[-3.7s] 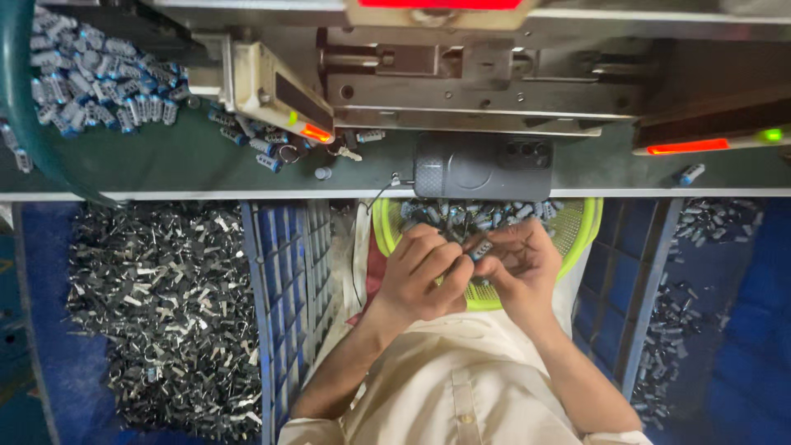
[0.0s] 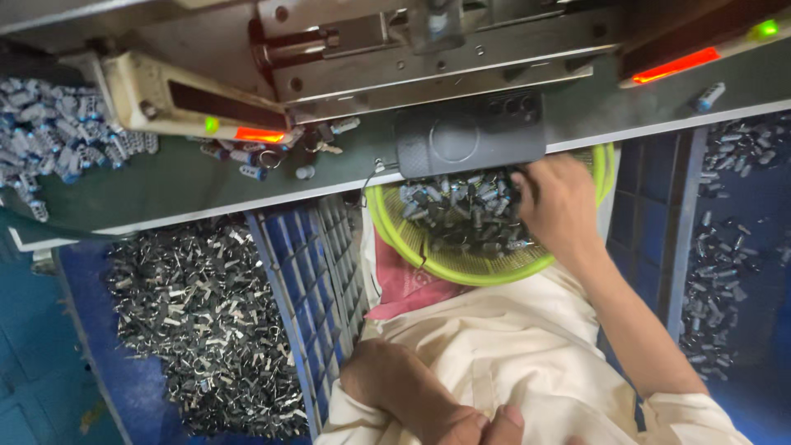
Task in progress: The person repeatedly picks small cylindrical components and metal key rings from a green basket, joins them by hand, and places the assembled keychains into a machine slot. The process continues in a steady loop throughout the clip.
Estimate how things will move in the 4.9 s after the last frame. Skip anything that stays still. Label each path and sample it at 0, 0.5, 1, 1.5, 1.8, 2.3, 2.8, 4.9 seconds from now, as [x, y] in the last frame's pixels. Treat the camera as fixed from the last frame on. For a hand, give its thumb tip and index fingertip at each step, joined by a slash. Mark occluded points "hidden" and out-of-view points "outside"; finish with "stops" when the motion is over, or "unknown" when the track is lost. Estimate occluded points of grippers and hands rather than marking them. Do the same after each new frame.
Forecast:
grey lock cylinder with blue cap: hidden hidden hidden hidden hidden [498, 246] [524, 180] hidden
right hand: [522, 179]/[522, 173] [531, 163]/[534, 147] [505, 183]/[494, 161] [499, 188]/[491, 164] [509, 210]/[508, 201] [502, 249]/[514, 235] [512, 170]/[549, 146] [479, 210]/[485, 196]

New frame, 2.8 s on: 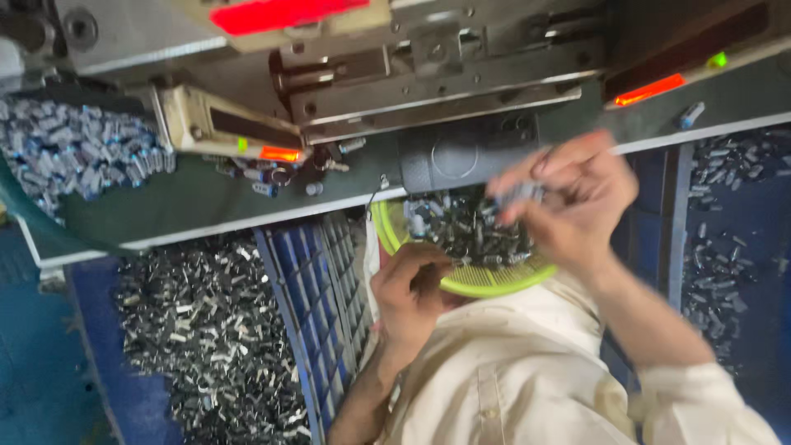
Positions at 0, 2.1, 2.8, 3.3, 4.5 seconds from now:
grey lock cylinder with blue cap: hidden [481, 227] [429, 56] [417, 62] hidden
left hand: [439, 260]/[441, 254] [248, 442]/[231, 434] [466, 208]/[466, 203] [471, 222]/[468, 210] [441, 246]/[452, 245]
right hand: [508, 185]/[540, 163] [478, 223]/[483, 210] [466, 51]/[440, 38] [508, 231]/[505, 218] [517, 176]/[550, 156]

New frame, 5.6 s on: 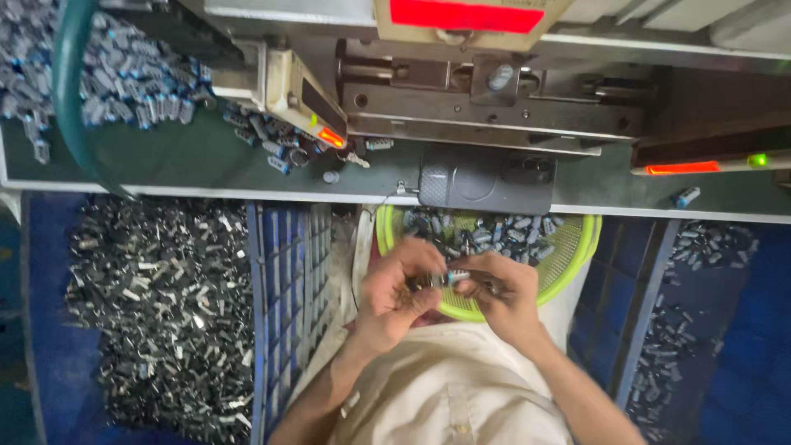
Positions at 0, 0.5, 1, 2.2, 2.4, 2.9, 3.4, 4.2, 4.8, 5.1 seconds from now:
grey lock cylinder with blue cap: [455, 278] [479, 269] [459, 255] [500, 110] [508, 81] hidden hidden hidden hidden hidden
grey lock cylinder with blue cap: hidden hidden hidden hidden hidden hidden [492, 264] [507, 85] stops
grey lock cylinder with blue cap: hidden hidden hidden hidden hidden hidden hidden hidden [470, 272] [484, 247]
left hand: [435, 287]/[433, 272] [467, 277]/[463, 265] [432, 278]/[439, 271] [399, 254]/[394, 255] [422, 254]/[414, 254] [445, 289]/[436, 270] [462, 277]/[458, 264] [412, 282]/[421, 279] [450, 278]/[447, 265] [416, 287]/[418, 276]
right hand: [456, 281]/[452, 256] [488, 274]/[500, 260] [466, 259]/[484, 247] [462, 278]/[461, 269] [447, 234]/[461, 222] [466, 268]/[465, 254] [489, 261]/[510, 247] [528, 108]/[522, 108] [464, 275]/[469, 263] [479, 243]/[502, 233]

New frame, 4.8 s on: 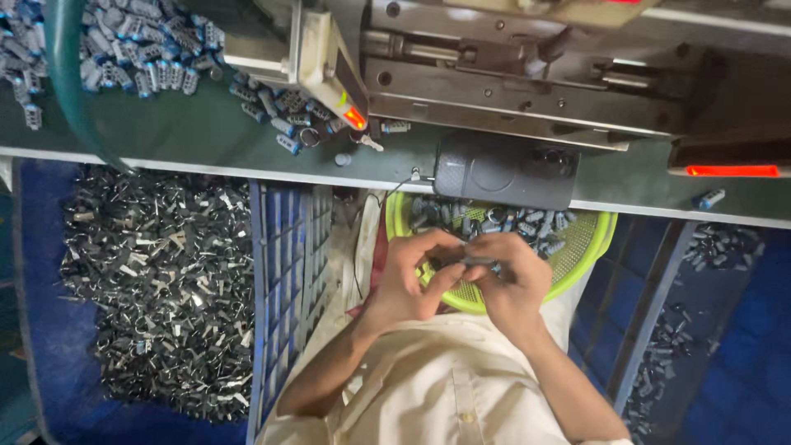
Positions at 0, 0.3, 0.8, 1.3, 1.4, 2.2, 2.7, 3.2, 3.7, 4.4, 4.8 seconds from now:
grey lock cylinder with blue cap: [482, 263] [496, 238] [547, 57] [523, 66] [523, 66] hidden hidden hidden hidden hidden hidden
grey lock cylinder with blue cap: hidden hidden hidden hidden hidden [506, 249] [551, 47] [531, 67] [531, 67] hidden hidden
grey lock cylinder with blue cap: hidden hidden hidden hidden hidden hidden hidden hidden [481, 267] [531, 28] [508, 57]
black-headed key: hidden hidden hidden hidden hidden [457, 276] [427, 253] [425, 248] hidden hidden hidden
left hand: [463, 269]/[461, 256] [429, 277]/[431, 266] [445, 267]/[446, 263] [456, 213]/[460, 212] [458, 233]/[464, 227] [441, 278]/[445, 269] [434, 263]/[423, 232] [437, 256]/[430, 238] [462, 269]/[461, 259] [463, 224]/[467, 217] [475, 204]/[475, 201]
right hand: [475, 266]/[482, 254] [493, 234]/[517, 225] [551, 52]/[573, 53] [521, 227]/[532, 230] [504, 252]/[509, 238] [507, 246]/[523, 242] [580, 50]/[585, 37] [498, 229]/[507, 212] [486, 266]/[505, 262] [567, 44]/[576, 34] [561, 72]/[545, 67]

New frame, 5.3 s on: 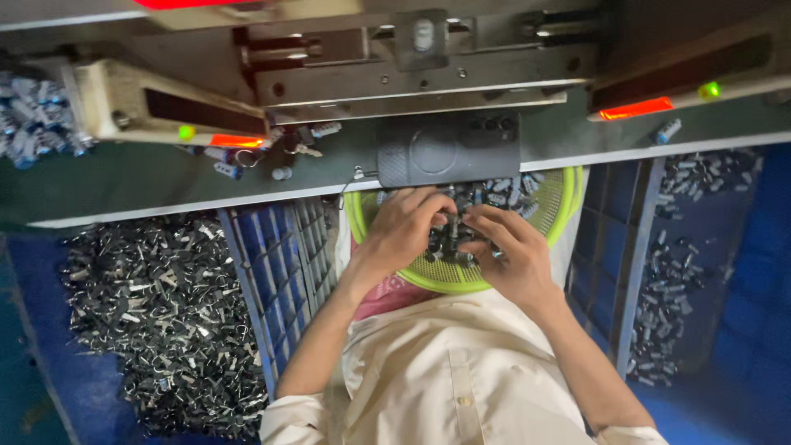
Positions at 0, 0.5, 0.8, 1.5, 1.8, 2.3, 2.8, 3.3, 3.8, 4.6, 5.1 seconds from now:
grey lock cylinder with blue cap: hidden [478, 244] [483, 236] [448, 18] [428, 34] [434, 41] [434, 41] hidden hidden hidden hidden
grey lock cylinder with blue cap: hidden hidden hidden hidden hidden [440, 244] [456, 237] [426, 22] [416, 29] [403, 41] hidden
left hand: [443, 216]/[449, 209] [457, 253]/[450, 245] [452, 262]/[444, 259] [401, 279]/[405, 276] [400, 269]/[401, 267] [432, 253]/[422, 240] [352, 323]/[337, 300] [433, 188]/[424, 175] [417, 195]/[419, 167] [458, 255]/[446, 220] [455, 247]/[452, 239]
right hand: [468, 239]/[471, 219] [465, 252]/[481, 229] [480, 236]/[501, 228] [462, 6]/[458, 5] [454, 52]/[436, 56] [453, 247]/[452, 230] [467, 231]/[466, 225] [446, 17]/[431, 5] [443, 81]/[429, 56] [465, 242]/[465, 229] [473, 243]/[492, 236]

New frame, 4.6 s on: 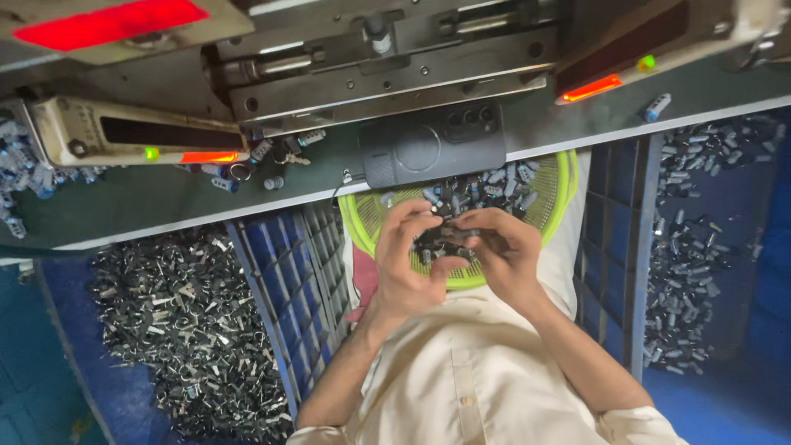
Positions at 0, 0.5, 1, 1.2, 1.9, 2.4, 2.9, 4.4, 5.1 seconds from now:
grey lock cylinder with blue cap: [462, 234] [469, 231] [464, 226] [499, 216] [399, 33] [396, 32] [393, 31] hidden hidden
grey lock cylinder with blue cap: hidden hidden hidden hidden hidden hidden hidden [467, 118] [382, 38]
left hand: [457, 250]/[439, 216] [452, 242]/[447, 234] [443, 286]/[446, 270] [427, 258]/[424, 249] [407, 247]/[402, 242] [415, 241]/[409, 236] [421, 235]/[417, 229] [394, 288]/[399, 270] [481, 194]/[475, 182]
right hand: [466, 236]/[463, 223] [474, 237]/[492, 229] [465, 237]/[482, 207] [492, 226]/[492, 194] [423, 27]/[410, 26] [436, 41]/[377, 8] [432, 34]/[375, 8] [470, 115]/[494, 103] [500, 183]/[486, 180]

